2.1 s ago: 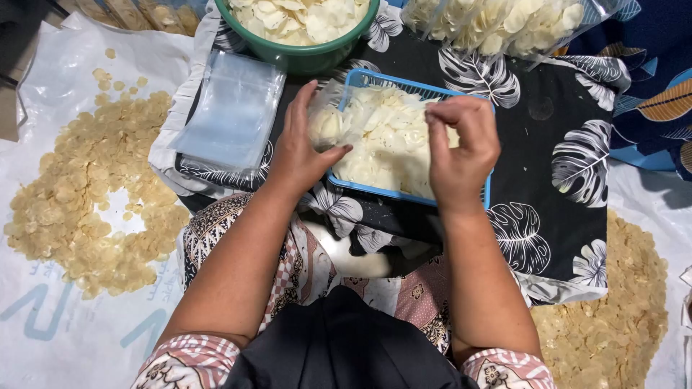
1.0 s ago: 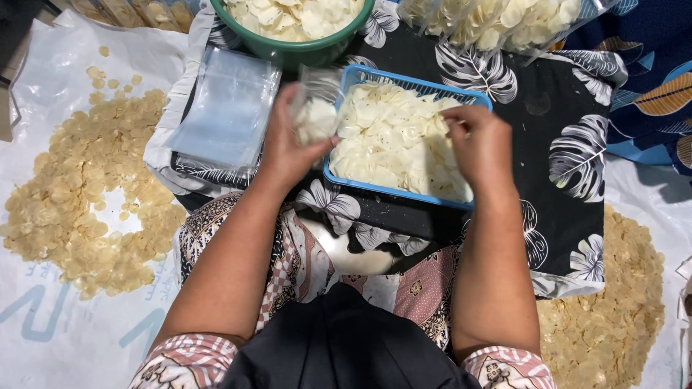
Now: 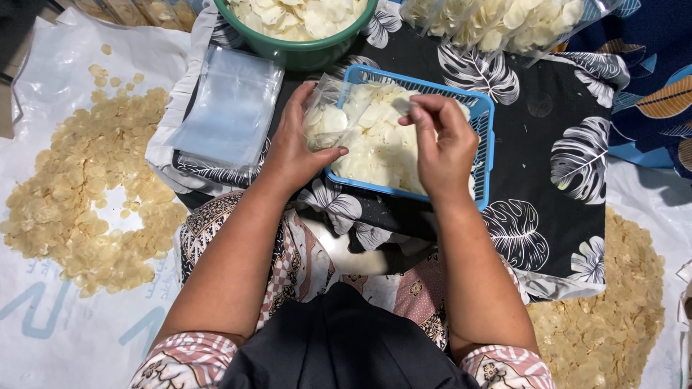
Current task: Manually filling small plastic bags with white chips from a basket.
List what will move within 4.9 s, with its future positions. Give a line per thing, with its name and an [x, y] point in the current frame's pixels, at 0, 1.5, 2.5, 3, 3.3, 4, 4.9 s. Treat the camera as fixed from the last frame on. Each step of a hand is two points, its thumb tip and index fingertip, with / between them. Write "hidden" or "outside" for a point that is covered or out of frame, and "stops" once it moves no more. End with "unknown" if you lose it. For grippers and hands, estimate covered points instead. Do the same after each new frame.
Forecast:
right hand: [417, 107]/[412, 98] [397, 150]/[404, 141] [425, 118]/[429, 117] [414, 107]/[419, 109] [370, 115]/[366, 99] [393, 145]/[392, 138] [391, 114]/[392, 110]

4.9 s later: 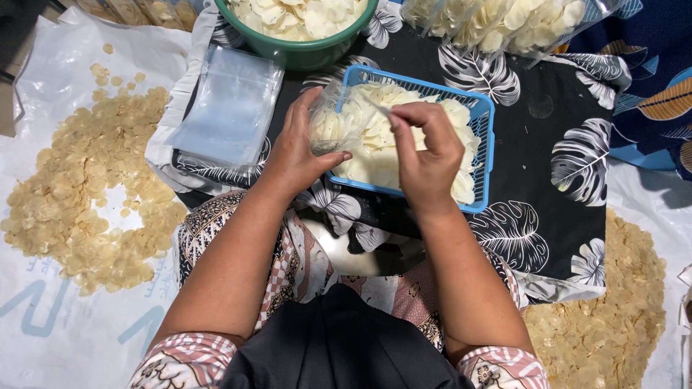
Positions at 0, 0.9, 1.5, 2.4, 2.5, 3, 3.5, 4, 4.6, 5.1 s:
clear plastic bag of white chips: [334, 123] [318, 109] [328, 117] [332, 119] [332, 119] [313, 107] stops
left hand: [349, 159]/[319, 92] [337, 141]/[299, 84] [344, 153]/[310, 93] [346, 154]/[318, 91] [346, 152]/[316, 91] [336, 134]/[290, 83] [337, 140]/[289, 76] [336, 142]/[292, 80] [335, 139]/[288, 79] [341, 137]/[293, 82]
right hand: [392, 113]/[393, 110] [436, 119]/[428, 110] [400, 167]/[405, 154] [391, 117]/[387, 98] [407, 111]/[401, 97] [436, 113]/[430, 104] [425, 148]/[427, 123] [418, 151]/[415, 140] [421, 153]/[419, 149] [416, 152]/[411, 151]

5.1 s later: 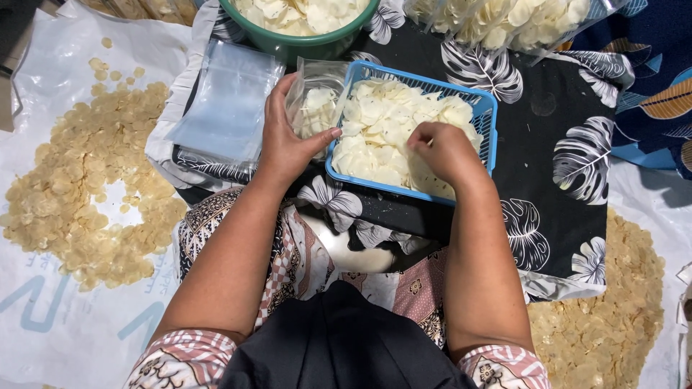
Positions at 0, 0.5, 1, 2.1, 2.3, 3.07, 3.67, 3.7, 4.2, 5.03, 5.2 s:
left hand: [344, 133]/[295, 77] [346, 139]/[305, 76] [343, 141]/[303, 77] [347, 142]/[308, 78] [347, 144]/[309, 78] [345, 140]/[307, 75] [338, 138]/[298, 73] [338, 138]/[297, 72] [339, 144]/[296, 74] [346, 149]/[300, 75] [343, 150]/[296, 73]
right hand: [418, 148]/[414, 148] [410, 152]/[413, 147] [426, 137]/[424, 130] [412, 144]/[416, 137] [415, 119]/[420, 115] [447, 98]/[444, 91] [415, 141]/[406, 136] [414, 143]/[404, 138] [428, 113]/[422, 111] [390, 114]/[400, 83] [376, 120]/[362, 94]

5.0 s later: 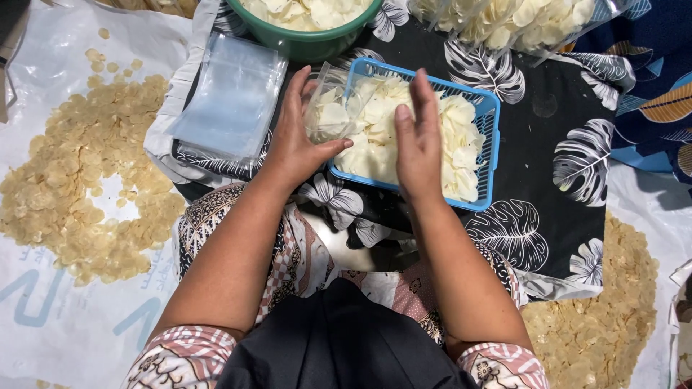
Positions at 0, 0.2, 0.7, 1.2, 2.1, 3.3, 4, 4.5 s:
clear plastic bag of white chips: [331, 110] [325, 109] [322, 111] [321, 112] [316, 99] [327, 112] [316, 95] [299, 91]
round white chip: hidden hidden hidden hidden hidden [362, 85] [321, 83] [304, 85]
left hand: [348, 148]/[304, 71] [345, 149]/[299, 69] [348, 153]/[291, 59] [349, 161]/[292, 62] [336, 129]/[283, 57] [347, 151]/[300, 64] [340, 129]/[268, 53] [330, 125]/[257, 54]
right hand: [396, 113]/[406, 82] [381, 119]/[367, 93] [385, 117]/[368, 97] [373, 124]/[347, 111] [442, 111]/[436, 104] [381, 87]/[387, 82] [374, 137]/[384, 104] [385, 187]/[383, 178]

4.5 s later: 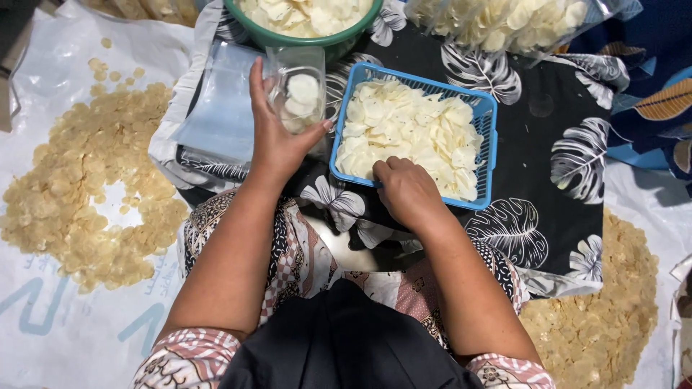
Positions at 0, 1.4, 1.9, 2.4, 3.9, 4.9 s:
clear plastic bag of white chips: [298, 95] [318, 143] [320, 134] [339, 159] [355, 173] [359, 174]
left hand: [328, 127]/[257, 59] [301, 111]/[299, 109] [294, 107]/[294, 106] [348, 209]/[344, 105] [342, 151]/[356, 135] [343, 143]/[345, 136]
right hand: [383, 188]/[381, 180] [342, 158]/[345, 142] [342, 151]/[345, 149] [372, 156]/[365, 161] [399, 139]/[396, 146] [400, 136]/[398, 138]

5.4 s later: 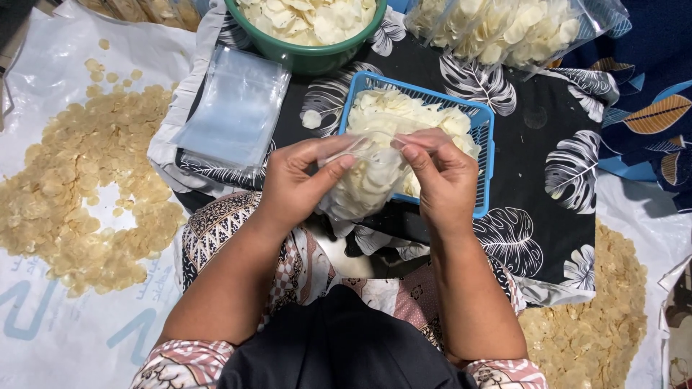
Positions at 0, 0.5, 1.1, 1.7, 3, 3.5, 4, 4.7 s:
clear plastic bag of white chips: [364, 177] [365, 180] [364, 185] [362, 191] [355, 187] [546, 98] [561, 90] [541, 61]
left hand: [356, 162]/[358, 147] [367, 164]/[367, 145] [360, 167]/[361, 155] [356, 166]/[358, 155] [357, 166]/[355, 154] [349, 155]/[348, 113] [348, 148]/[352, 118] [348, 151]/[350, 122]
right hand: [402, 149]/[401, 140] [399, 150]/[397, 148] [393, 159]/[393, 152] [392, 160]/[392, 156] [382, 169]/[381, 159] [640, 107]/[638, 101] [605, 95]/[597, 88] [581, 49]/[577, 43]

